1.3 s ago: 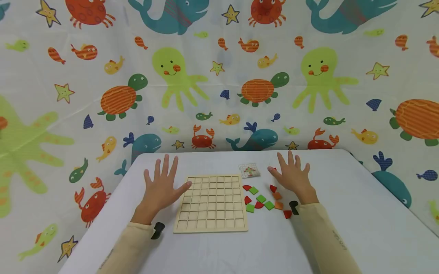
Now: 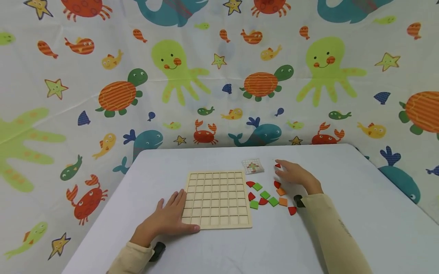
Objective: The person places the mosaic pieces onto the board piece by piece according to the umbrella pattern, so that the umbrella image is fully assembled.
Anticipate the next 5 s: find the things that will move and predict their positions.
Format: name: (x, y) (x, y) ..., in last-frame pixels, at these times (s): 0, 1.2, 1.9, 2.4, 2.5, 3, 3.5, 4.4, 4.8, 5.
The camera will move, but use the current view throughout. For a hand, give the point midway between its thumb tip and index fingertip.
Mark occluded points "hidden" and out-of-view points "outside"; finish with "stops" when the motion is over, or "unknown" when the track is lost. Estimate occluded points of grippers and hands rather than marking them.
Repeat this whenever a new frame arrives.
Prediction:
red triangle mosaic piece: (278, 166) hidden (266, 166) (238, 163) (233, 163) (218, 172) (216, 182) stops
right hand: (273, 168) (280, 169) (260, 161) (233, 161) (229, 162) (214, 171) (212, 180) stops

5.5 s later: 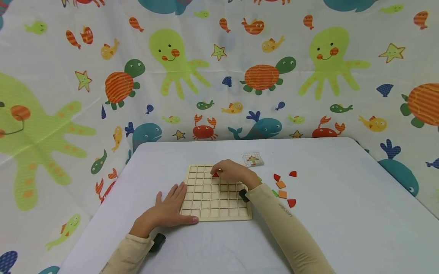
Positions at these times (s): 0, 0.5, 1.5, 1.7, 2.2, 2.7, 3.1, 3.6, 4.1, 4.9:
red quarter-circle mosaic piece: (293, 174) (293, 174) (293, 174) (292, 173) (291, 172) (285, 164) (271, 156) (259, 151) (246, 150) (210, 153)
right hand: (210, 175) (228, 159) (290, 174) (292, 176) (290, 173) (282, 164) (267, 156) (255, 150) (243, 149) (207, 151)

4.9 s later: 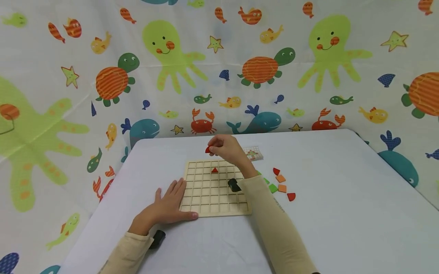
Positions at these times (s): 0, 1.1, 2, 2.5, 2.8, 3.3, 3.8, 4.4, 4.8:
red quarter-circle mosaic piece: (208, 150) (206, 177) stops
green square mosaic piece: (256, 174) (256, 174) (256, 174) (256, 174) (256, 174) (256, 174) (255, 170) (255, 164) (257, 158)
right hand: (205, 148) (201, 174) (202, 174) (213, 163) (230, 158) (250, 170) (252, 171) (255, 164) (255, 159)

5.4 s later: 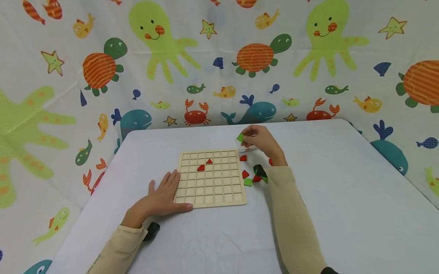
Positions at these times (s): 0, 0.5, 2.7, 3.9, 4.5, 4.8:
green square mosaic piece: (241, 138) (223, 144) (208, 167) stops
right hand: (238, 136) (220, 143) (205, 166) (198, 149) (230, 146) (242, 147)

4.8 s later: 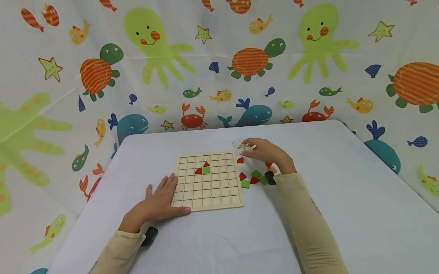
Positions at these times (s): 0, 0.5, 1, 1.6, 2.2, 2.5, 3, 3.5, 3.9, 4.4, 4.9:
red quarter-circle mosaic piece: (269, 164) (269, 164) (268, 161) (265, 158) (262, 152) (258, 148) (250, 143) (235, 144) (227, 151) (218, 164) (216, 168)
right hand: (239, 149) (261, 159) (267, 163) (264, 161) (259, 154) (254, 149) (246, 145) (231, 144) (222, 150) (214, 164) (213, 169)

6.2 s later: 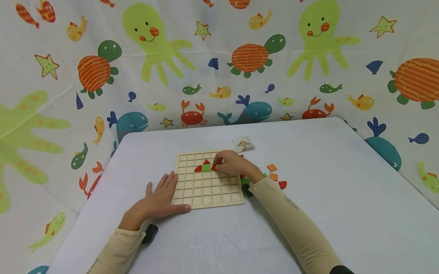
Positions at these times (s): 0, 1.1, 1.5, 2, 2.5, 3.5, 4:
right hand: (210, 168) (211, 170) (212, 169) (211, 168) (204, 162) (207, 158) (225, 148)

